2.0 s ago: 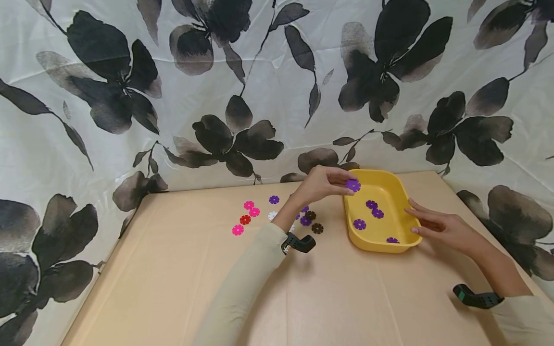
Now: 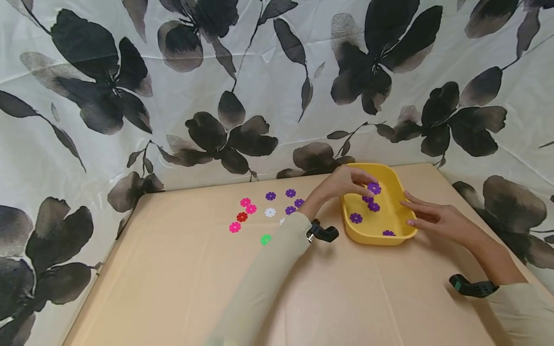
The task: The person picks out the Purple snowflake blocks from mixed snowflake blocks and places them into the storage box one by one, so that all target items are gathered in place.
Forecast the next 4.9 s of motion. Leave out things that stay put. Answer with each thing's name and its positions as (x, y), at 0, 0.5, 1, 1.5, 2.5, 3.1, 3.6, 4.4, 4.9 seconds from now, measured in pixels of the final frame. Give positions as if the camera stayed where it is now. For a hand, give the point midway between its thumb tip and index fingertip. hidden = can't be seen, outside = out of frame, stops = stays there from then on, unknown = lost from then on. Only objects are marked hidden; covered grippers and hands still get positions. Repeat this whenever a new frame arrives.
purple snowflake block: (374, 188) (377, 191) (381, 194) (384, 196) (379, 223) stops
purple snowflake block: (290, 210) (290, 210) (290, 210) (290, 210) (290, 210) (290, 210) (290, 210) (289, 205) (291, 198)
left hand: (375, 189) (378, 191) (382, 194) (386, 197) (322, 194) (288, 206) (292, 210) (292, 208) (291, 199)

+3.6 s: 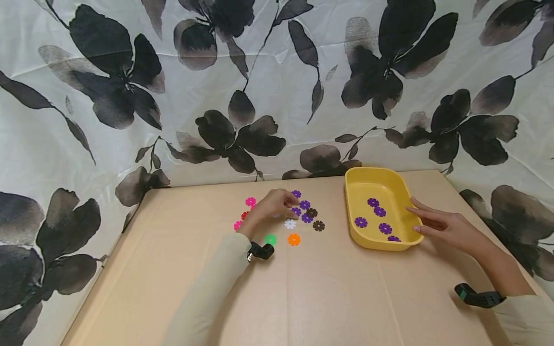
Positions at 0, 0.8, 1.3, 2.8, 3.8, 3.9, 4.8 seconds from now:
purple snowflake block: (296, 211) (295, 206) (297, 199) (305, 192) (319, 189) (320, 189) (331, 189)
left hand: (297, 211) (297, 208) (297, 200) (305, 193) (318, 190) (320, 190) (330, 191)

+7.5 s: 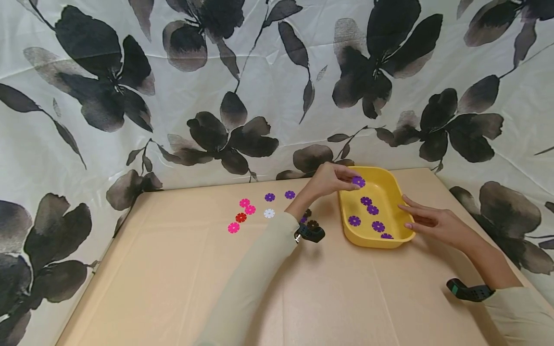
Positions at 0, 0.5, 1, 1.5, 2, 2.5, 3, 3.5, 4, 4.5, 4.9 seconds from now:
purple snowflake block: (358, 182) (360, 175) (360, 174) (360, 181) (354, 200) stops
left hand: (359, 182) (361, 176) (360, 173) (362, 175) (334, 176) (279, 186) (268, 197) (270, 201) (271, 200) (269, 192) (271, 189)

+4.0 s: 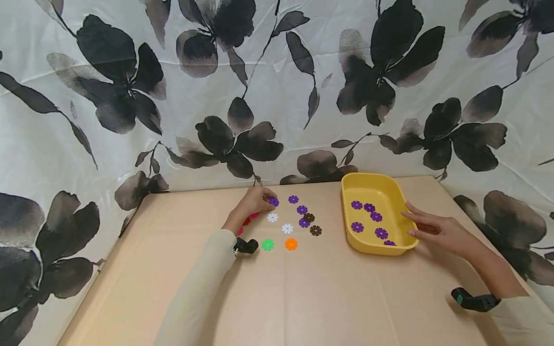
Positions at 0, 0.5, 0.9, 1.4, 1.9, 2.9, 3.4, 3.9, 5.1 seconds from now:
purple snowflake block: (274, 202) (274, 194) (275, 191) (277, 190) (282, 191) (302, 190) (312, 189) (325, 191) (345, 189)
left hand: (275, 204) (273, 195) (275, 192) (278, 191) (281, 192) (302, 191) (313, 191) (326, 193) (345, 191)

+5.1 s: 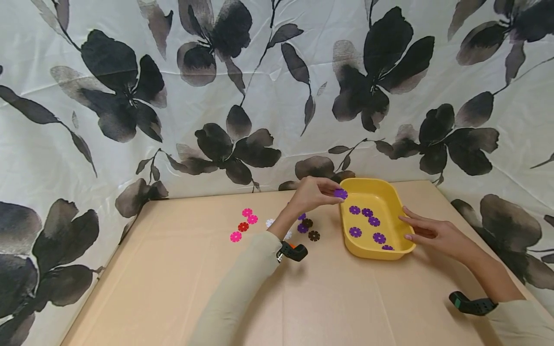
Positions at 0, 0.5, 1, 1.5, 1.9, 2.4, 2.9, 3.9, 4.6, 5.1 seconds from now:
purple snowflake block: (341, 194) (353, 194) (356, 194) (360, 197) (361, 200) (364, 200) (367, 201) (361, 222) stops
left hand: (342, 196) (354, 196) (357, 197) (360, 199) (362, 201) (363, 201) (367, 203) (331, 198) (290, 202) (292, 208)

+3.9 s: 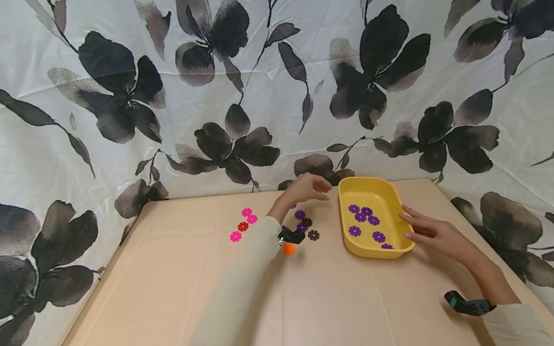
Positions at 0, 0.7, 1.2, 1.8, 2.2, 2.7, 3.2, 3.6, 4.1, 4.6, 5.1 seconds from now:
purple snowflake block: (293, 205) (293, 205) (291, 203) (287, 202) (284, 199) (290, 198) (293, 196) (295, 195) (301, 195) (308, 194) (320, 194)
left hand: (330, 194) (289, 200) (292, 205) (289, 204) (285, 199) (291, 199) (294, 197) (296, 196) (303, 196) (311, 196) (321, 197)

